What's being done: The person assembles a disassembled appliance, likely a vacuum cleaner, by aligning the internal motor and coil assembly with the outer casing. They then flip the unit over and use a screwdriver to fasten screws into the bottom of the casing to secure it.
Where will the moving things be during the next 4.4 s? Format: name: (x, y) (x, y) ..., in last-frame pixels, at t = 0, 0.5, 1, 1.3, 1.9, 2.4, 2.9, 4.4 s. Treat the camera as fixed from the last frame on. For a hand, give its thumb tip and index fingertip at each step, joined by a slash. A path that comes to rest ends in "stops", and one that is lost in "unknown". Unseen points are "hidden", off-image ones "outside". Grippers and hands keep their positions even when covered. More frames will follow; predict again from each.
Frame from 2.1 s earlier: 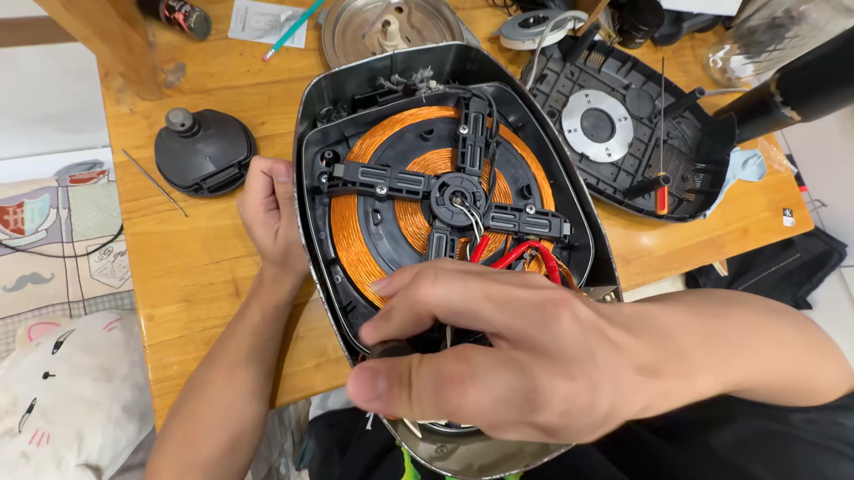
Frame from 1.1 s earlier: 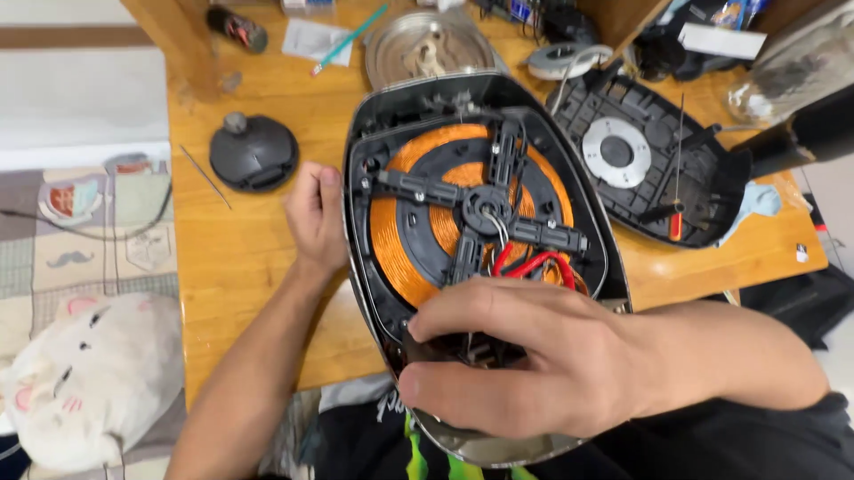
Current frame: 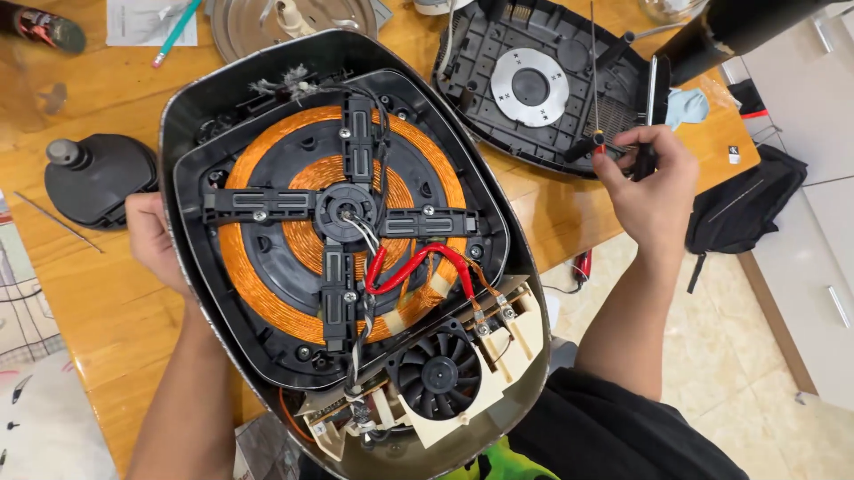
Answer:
open cooker body with copper coil: (354, 251) (360, 254) (353, 251) (355, 252) (361, 250) (363, 246) (369, 245) (396, 240)
black-handled screwdriver: (649, 120) (643, 122) (757, 133) (742, 140) (709, 153) (726, 143) (722, 145) hidden
long red-handled screwdriver: (596, 107) (595, 107) (686, 102) (681, 121) (656, 157) (663, 151) (663, 150) (633, 149)
left hand: (188, 208)/(178, 228) (185, 203)/(183, 231) (195, 204)/(179, 227) (194, 204)/(181, 227) (165, 200)/(188, 222) (169, 202)/(186, 223) (168, 200)/(191, 214) (155, 220)/(185, 232)
right hand: (602, 156)/(616, 146) (592, 159)/(614, 154) (692, 144)/(710, 157) (691, 167)/(698, 169) (664, 174)/(679, 177) (668, 162)/(689, 165) (673, 161)/(686, 165) (507, 170)/(514, 138)

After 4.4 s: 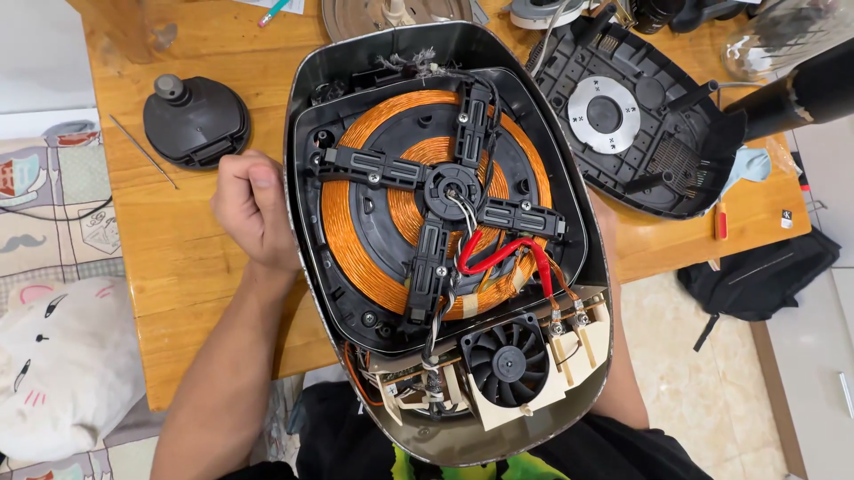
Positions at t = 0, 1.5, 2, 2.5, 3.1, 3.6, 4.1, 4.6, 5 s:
open cooker body with copper coil: (450, 237) (447, 229) (441, 223) (440, 236) (408, 261) (421, 238) (421, 238) (431, 237) (433, 241)
white and grey cord reel: (544, 12) (544, 12) (544, 12) hidden hidden (507, 26) (506, 53) (496, 106) (498, 106)
left hand: (258, 168)/(274, 187) (269, 125)/(314, 126) (270, 127)/(308, 115) (344, 408)/(354, 371) (187, 385)/(248, 339) (261, 120)/(269, 131) (436, 73)/(437, 42) (435, 96)/(444, 67) (442, 92)/(458, 76)

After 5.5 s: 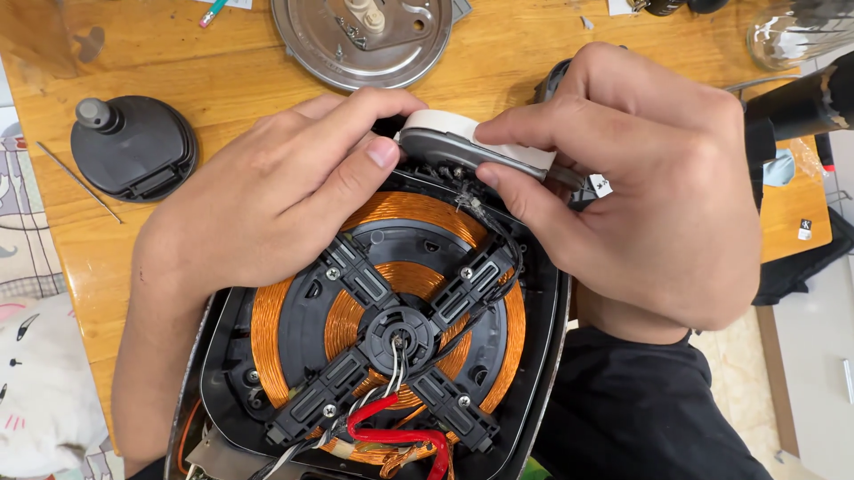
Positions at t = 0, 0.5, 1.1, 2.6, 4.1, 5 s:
open cooker body with copper coil: (387, 340) (389, 336) (390, 337) (396, 341) (421, 342) (431, 360)
black plastic bottom cover: (596, 187) (596, 187) (596, 187) (596, 187) (596, 187) (639, 150)
white and grey cord reel: (470, 147) (465, 146) (456, 147) (447, 130) (440, 114) (445, 109)
left hand: (391, 146)/(419, 116) (391, 147)/(430, 103) (387, 139)/(426, 109) (367, 127)/(397, 102) (371, 144)/(390, 121) (378, 142)/(391, 115)
right hand: (474, 153)/(485, 133) (475, 151)/(478, 134) (480, 154)/(493, 159) (467, 137)/(467, 99) (575, 87)/(560, 40) (744, 202)/(729, 213)

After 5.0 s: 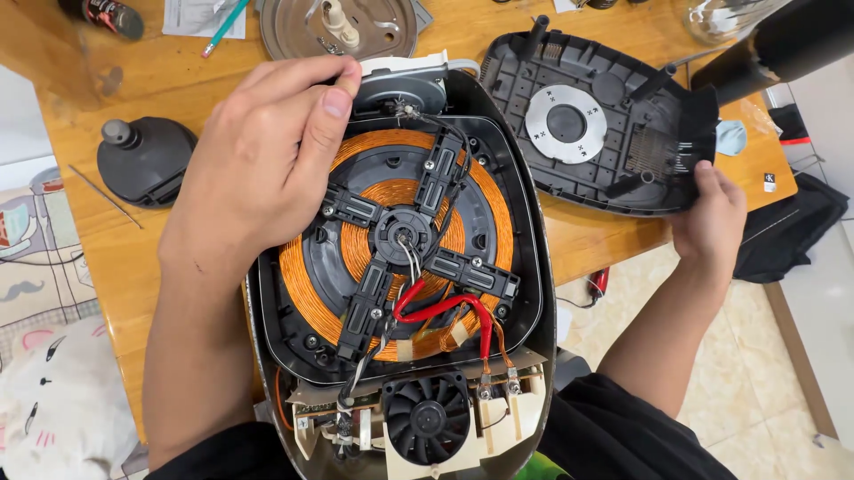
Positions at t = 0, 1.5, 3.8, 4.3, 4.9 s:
open cooker body with copper coil: (400, 273) (399, 274) (399, 284) (400, 292) (315, 346)
black plastic bottom cover: (598, 127) (663, 122) hidden (712, 167) (451, 293)
left hand: (340, 98)/(355, 90) (342, 100)/(356, 106) (343, 98)/(343, 128) (341, 100)/(344, 130) (286, 77)/(272, 108)
right hand: (702, 163)/(690, 175) (805, 207)/(800, 147) unknown

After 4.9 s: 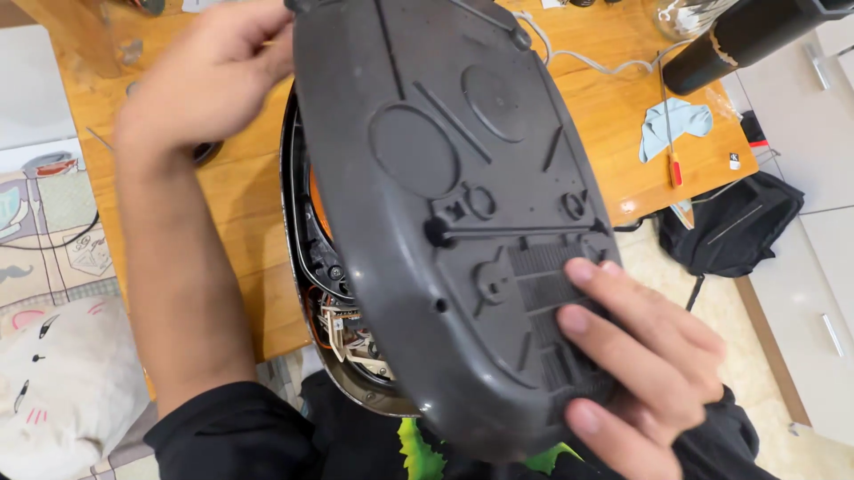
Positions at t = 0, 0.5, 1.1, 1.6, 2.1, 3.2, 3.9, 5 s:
black plastic bottom cover: (460, 220) (419, 217) (422, 209) (417, 204) (416, 200) (416, 210) (417, 204) (418, 213)
left hand: (309, 37)/(295, 65) outside/(268, 47) (336, 24)/outside (336, 5)/outside outside (352, 48)/outside (348, 46)/outside (346, 65)/(342, 6)
right hand: (592, 399)/(597, 410) outside/(465, 384) (531, 17)/(523, 5) (485, 1)/(474, 12) outside/(483, 12) (479, 8)/(466, 24) (474, 8)/(466, 28) (471, 19)/(449, 14)

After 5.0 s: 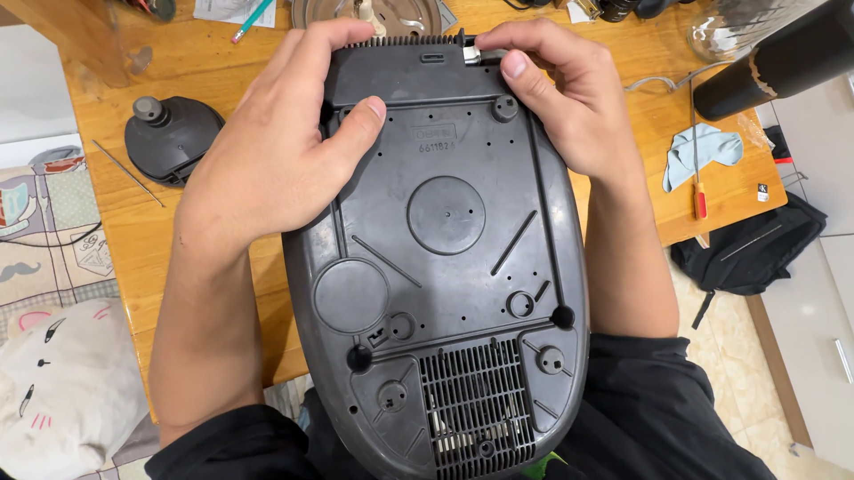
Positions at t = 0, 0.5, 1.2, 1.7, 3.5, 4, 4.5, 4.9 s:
black plastic bottom cover: (438, 256) (436, 256) (439, 256) (432, 252) (374, 224) (386, 222) (405, 217) (408, 218)
white and grey cord reel: (471, 53) (469, 56) (473, 51) (475, 52) (520, 310) (521, 309) (530, 306) (532, 306)
left hand: (371, 103)/(368, 37) (369, 106)/(367, 42) (352, 109)/(349, 44) (354, 105)/(354, 46) (159, 331)/(177, 332) (520, 361)/(470, 300) (524, 356)/(470, 304) (526, 353)/(480, 303)
right hand: (507, 55)/(482, 45) (504, 58)/(481, 47) (517, 93)/(481, 35) (504, 116)/(481, 35) (575, 197)/(563, 168) unknown

